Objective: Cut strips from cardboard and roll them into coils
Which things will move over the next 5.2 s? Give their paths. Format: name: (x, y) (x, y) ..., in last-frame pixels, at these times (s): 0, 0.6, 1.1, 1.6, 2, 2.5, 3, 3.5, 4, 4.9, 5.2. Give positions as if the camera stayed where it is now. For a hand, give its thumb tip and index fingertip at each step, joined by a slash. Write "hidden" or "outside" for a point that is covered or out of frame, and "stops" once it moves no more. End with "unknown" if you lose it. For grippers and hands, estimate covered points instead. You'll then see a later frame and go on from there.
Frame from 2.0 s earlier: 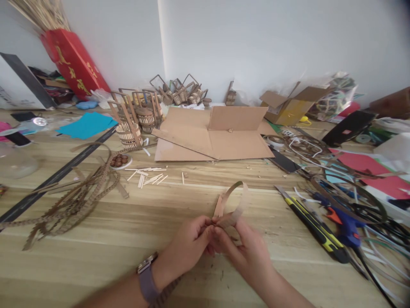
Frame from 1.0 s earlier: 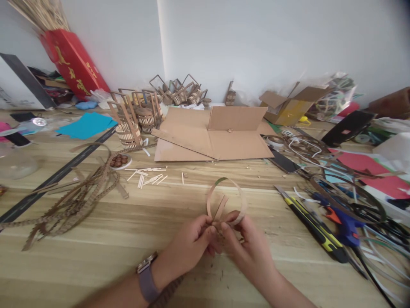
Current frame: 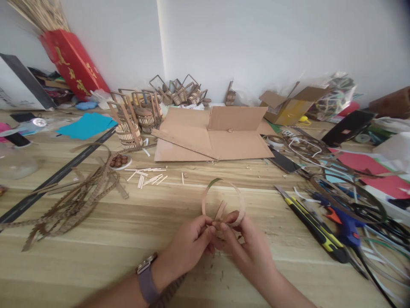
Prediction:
long corrugated cardboard strip: (172, 290) (168, 291) (170, 291) (168, 291) (168, 291) (174, 290) (170, 292) (172, 290) (177, 289) (181, 288) (177, 289)
right hand: (221, 221)/(222, 228) (223, 222)/(221, 224) (217, 229)/(214, 227) (221, 226)/(218, 227) (227, 217)/(227, 223) (220, 227)/(216, 226) (223, 224)/(220, 226) (230, 214)/(230, 220) (220, 227)/(216, 226) (219, 227)/(214, 225) (223, 223)/(220, 226)

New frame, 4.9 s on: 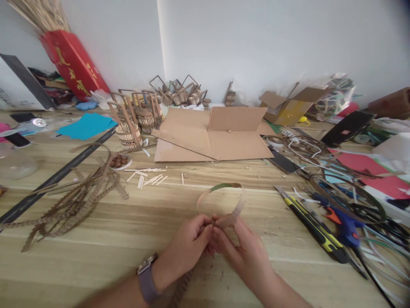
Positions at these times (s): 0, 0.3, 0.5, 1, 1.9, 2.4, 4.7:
smooth brown paper strip: (221, 186) (221, 182) (223, 179) (221, 182) (229, 178) (219, 175) hidden
long corrugated cardboard strip: (181, 288) (177, 290) (177, 290) (174, 290) (174, 288) (176, 283) outside
left hand: (217, 223)/(219, 232) (218, 226)/(220, 234) (219, 229)/(221, 233) (219, 226)/(221, 230) (216, 223)/(217, 233) (214, 217)/(214, 229) (216, 218)/(217, 219)
right hand: (219, 227)/(214, 225) (223, 224)/(220, 226) (227, 217)/(226, 222) (223, 228)/(219, 228) (237, 203)/(238, 207) (232, 207)/(231, 211) unknown

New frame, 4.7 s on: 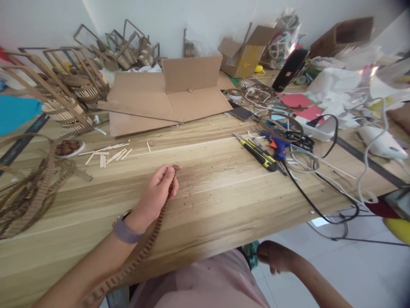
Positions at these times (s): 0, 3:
bunch of corrugated cardboard strips: (31, 190) (171, 152)
left hand: (177, 167)/(183, 170) (150, 171)/(154, 157)

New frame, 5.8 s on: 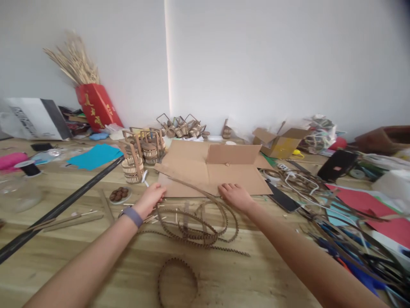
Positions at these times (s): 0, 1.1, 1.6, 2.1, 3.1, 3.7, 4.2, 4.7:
flattened cardboard box: (213, 171) (206, 156) (209, 152) (208, 151) (211, 166) (205, 170) stops
wide white tape roll: hidden hidden (194, 172) (194, 172) (176, 212) (230, 283) (213, 273) (210, 284)
left hand: (166, 184)/(166, 184) (182, 168)/(182, 169) (198, 152)/(199, 154) (200, 152)/(200, 152) (174, 225)/(176, 229) (224, 307)/(229, 298) (188, 279)/(202, 280) (204, 288)/(204, 284)
right hand: (221, 197)/(219, 190) (226, 166)/(226, 160) (229, 160)/(228, 155) (224, 161)/(223, 156) (210, 187)/(209, 181) (240, 219)/(237, 212) (273, 263)/(265, 260) (246, 210)/(244, 207)

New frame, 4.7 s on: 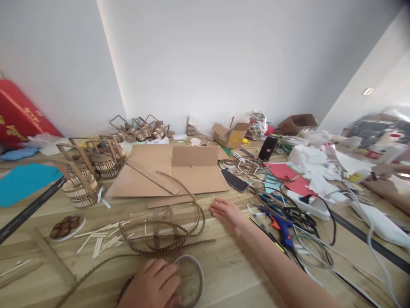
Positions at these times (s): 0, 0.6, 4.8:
flattened cardboard box: (172, 172) (175, 169) (175, 150)
left hand: (179, 288)/(179, 284) (154, 194)/(167, 180) (164, 163)/(173, 156)
right hand: (211, 201)/(210, 198) (205, 179)/(204, 177) (202, 160)/(201, 158)

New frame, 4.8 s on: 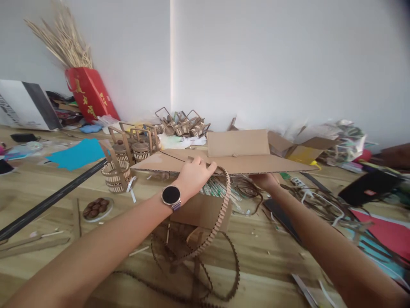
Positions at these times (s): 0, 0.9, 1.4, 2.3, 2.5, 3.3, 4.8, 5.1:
flattened cardboard box: (218, 159) (209, 188) stops
wide white tape roll: hidden outside outside (127, 220) stops
thin white tape roll: hidden (284, 304) outside stops
left hand: (200, 171)/(211, 165) (196, 263)/(195, 251) outside (136, 236)/(143, 231) outside outside outside outside
right hand: (245, 176)/(244, 173) outside outside outside outside outside outside outside

